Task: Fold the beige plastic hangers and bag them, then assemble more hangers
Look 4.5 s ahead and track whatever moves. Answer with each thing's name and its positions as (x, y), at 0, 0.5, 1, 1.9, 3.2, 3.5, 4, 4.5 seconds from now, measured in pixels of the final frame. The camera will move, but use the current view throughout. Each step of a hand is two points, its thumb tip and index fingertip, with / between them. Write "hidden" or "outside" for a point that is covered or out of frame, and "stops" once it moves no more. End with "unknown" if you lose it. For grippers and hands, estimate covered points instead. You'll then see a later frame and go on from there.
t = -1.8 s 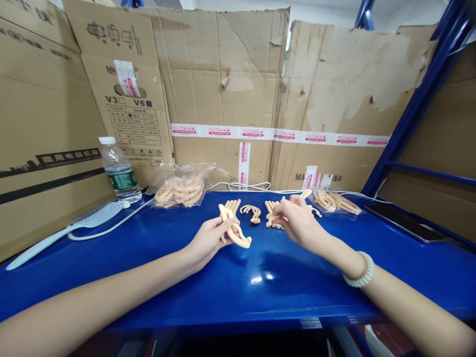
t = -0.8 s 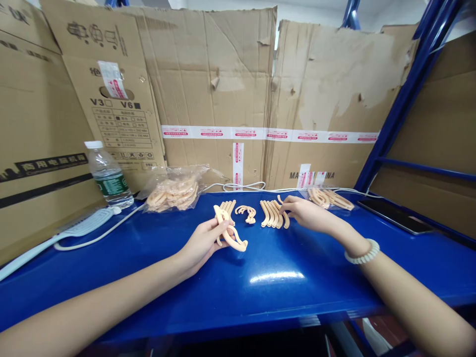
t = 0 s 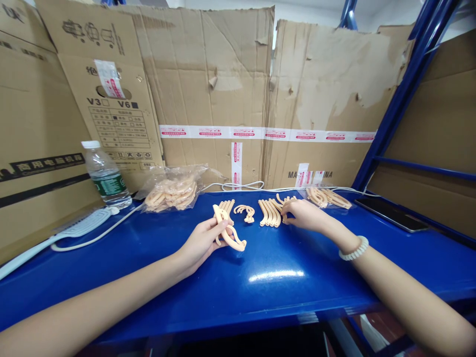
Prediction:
beige plastic hanger arm: (225, 233) (229, 237) (232, 238) (235, 239) (270, 256) (273, 263) (271, 266) (267, 264)
beige plastic hanger hook: (233, 231) (239, 231) (250, 242) (254, 243) (225, 272) (223, 280) (219, 291) (219, 289)
left hand: (232, 220)/(233, 224) (242, 238)/(240, 225) (242, 236)/(245, 225) (242, 238)/(246, 227) (236, 247)/(241, 242) (236, 254)/(232, 257) (234, 258)/(230, 263) (232, 255)/(230, 261)
right hand: (286, 220)/(283, 222) (252, 252)/(237, 252) (256, 243)/(238, 238) (254, 231)/(245, 225) (250, 245)/(251, 251) (248, 252)/(251, 266) (249, 260)/(255, 270) (247, 256)/(257, 266)

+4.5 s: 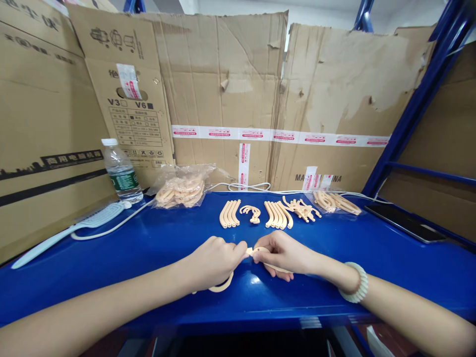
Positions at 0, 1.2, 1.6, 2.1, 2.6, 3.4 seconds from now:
beige plastic hanger arm: (272, 265) (231, 239) (232, 236) (235, 242) (235, 238) (217, 216)
beige plastic hanger hook: (225, 286) (247, 229) (249, 228) (253, 222) (263, 225) (263, 210)
left hand: (238, 254)/(236, 260) (232, 221)/(231, 218) (235, 218)/(231, 217) (239, 219)/(232, 204) (250, 252)/(246, 256) (221, 220)/(226, 219)
right hand: (253, 256)/(263, 266) (308, 205)/(296, 205) (261, 242)/(248, 233) (252, 265)/(254, 257) (252, 263)/(256, 254) (258, 216)/(258, 219)

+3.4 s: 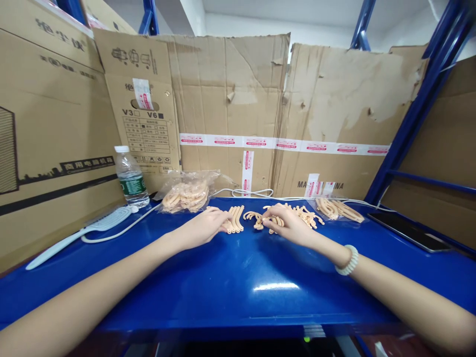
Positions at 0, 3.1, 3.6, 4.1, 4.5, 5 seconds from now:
beige plastic hanger arm: (222, 220) (222, 217) (222, 217) (222, 217) (224, 210) (224, 201)
beige plastic hanger arm: (292, 220) (292, 220) (292, 220) (287, 210) (284, 204) (282, 204)
row of beige hanger arms: (234, 219) (234, 219) (234, 219) (234, 219) (234, 210) (233, 201)
row of beige hanger arms: (278, 218) (278, 218) (278, 218) (279, 213) (273, 204) (271, 196)
pile of small beige clips: (306, 216) (300, 209) (297, 203) (301, 206) stops
right hand: (263, 221)/(263, 224) (294, 217)/(286, 207) (291, 205)/(287, 197) (271, 229)/(267, 213) (268, 217)/(264, 206) (254, 226)/(246, 208)

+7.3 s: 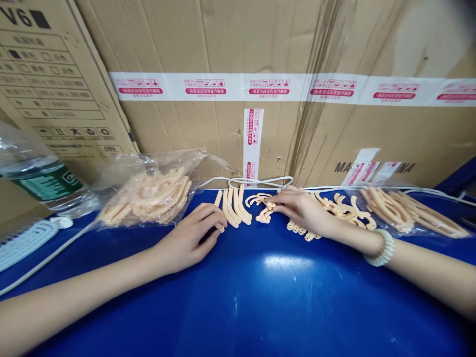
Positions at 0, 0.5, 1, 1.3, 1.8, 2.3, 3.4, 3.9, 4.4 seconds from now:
beige plastic hanger arm: (217, 202) (218, 203) (244, 210) (237, 219) (224, 230) (226, 238) (225, 241) (225, 243) (230, 244)
beige plastic hanger hook: (269, 203) (284, 187) (279, 215) (277, 200) (277, 205) (276, 211) (266, 218) (276, 214) (280, 218)
left hand: (219, 231)/(227, 231) (212, 219)/(222, 224) (245, 231)/(250, 234) (252, 237)/(232, 224) (250, 239)/(246, 243) (252, 245)/(252, 254) (255, 251)/(261, 257) (254, 251)/(260, 259) (257, 261)/(263, 266)
right hand: (273, 207)/(264, 203) (289, 183)/(286, 181) (284, 215)/(281, 221) (272, 232)/(282, 229) (267, 232)/(269, 233) (265, 240)/(266, 243) (268, 239)/(262, 216) (266, 244)/(266, 243) (264, 252)/(271, 250)

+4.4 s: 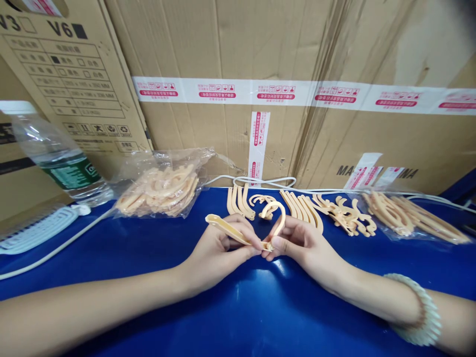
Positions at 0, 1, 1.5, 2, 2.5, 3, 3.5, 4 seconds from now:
beige plastic hanger arm: (235, 233) (237, 222) (225, 210) (224, 211) (223, 215) (230, 218) (232, 218) (232, 221)
beige plastic hanger hook: (282, 212) (281, 213) (266, 200) (262, 199) (257, 206) (244, 217) (246, 220) (260, 218)
beige plastic hanger arm: (290, 204) (290, 204) (293, 205) (299, 206) (286, 190) (287, 203) (287, 215) (289, 218)
left hand: (259, 250)/(264, 254) (267, 247)/(255, 233) (261, 231)/(254, 222) (261, 228)/(254, 222) (261, 237)/(252, 228) (263, 245)/(250, 227) (264, 251)/(252, 235) (263, 250)/(252, 238)
right hand: (266, 241)/(272, 241) (266, 233)/(271, 239) (293, 223)/(288, 221) (293, 192)/(291, 194) (289, 206)/(290, 204) (271, 236)/(269, 228) (266, 244)/(267, 236) (265, 252)/(266, 243)

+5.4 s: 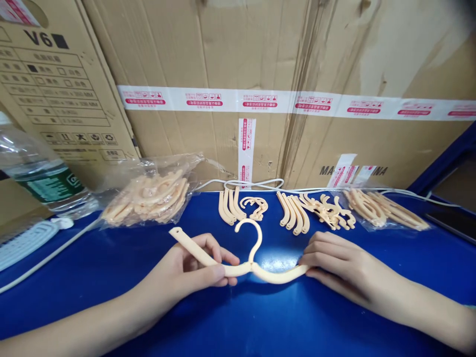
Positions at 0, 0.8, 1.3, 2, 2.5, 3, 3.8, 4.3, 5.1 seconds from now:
beige plastic hanger arm: (208, 261) (229, 267) (231, 245) stops
beige plastic hanger hook: (258, 229) (267, 228) (264, 215) stops
beige plastic hanger arm: (285, 277) (297, 260) (294, 242) (297, 241) (295, 240) (294, 238) stops
left hand: (232, 264)/(218, 264) (216, 264)/(207, 272) (211, 245)/(215, 251) (211, 243)/(218, 246) (211, 243)/(215, 240) (211, 243)/(213, 246) (212, 243)/(211, 246) (212, 243)/(213, 246) (215, 224)/(228, 222)
right hand: (313, 272)/(300, 273) (329, 256)/(316, 259) (324, 244)/(312, 242) (319, 241)/(316, 244) (323, 238)/(314, 237) (320, 239)/(313, 239) (320, 238)/(312, 237) (319, 236)/(313, 236) (283, 219)/(276, 217)

